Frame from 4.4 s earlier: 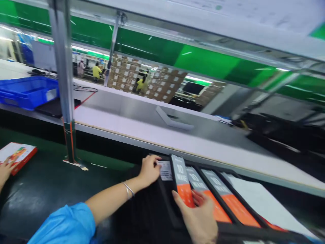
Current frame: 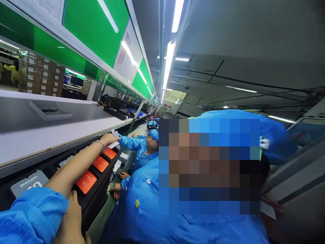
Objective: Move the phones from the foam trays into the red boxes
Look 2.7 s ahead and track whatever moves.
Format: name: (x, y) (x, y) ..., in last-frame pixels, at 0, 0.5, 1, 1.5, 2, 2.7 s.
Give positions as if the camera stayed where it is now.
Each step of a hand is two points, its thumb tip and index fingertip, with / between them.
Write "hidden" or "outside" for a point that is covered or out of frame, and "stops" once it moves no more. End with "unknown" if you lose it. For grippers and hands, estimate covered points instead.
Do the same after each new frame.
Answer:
black phone with grey-orange screen film: hidden hidden (49, 212) (40, 193) (39, 193) (41, 192)
white barcode label: hidden (106, 144) outside hidden hidden hidden
handwritten paper note: (116, 136) (112, 137) (20, 185) hidden hidden hidden
left hand: (121, 139)/(111, 140) (110, 138)/(108, 139) outside unknown

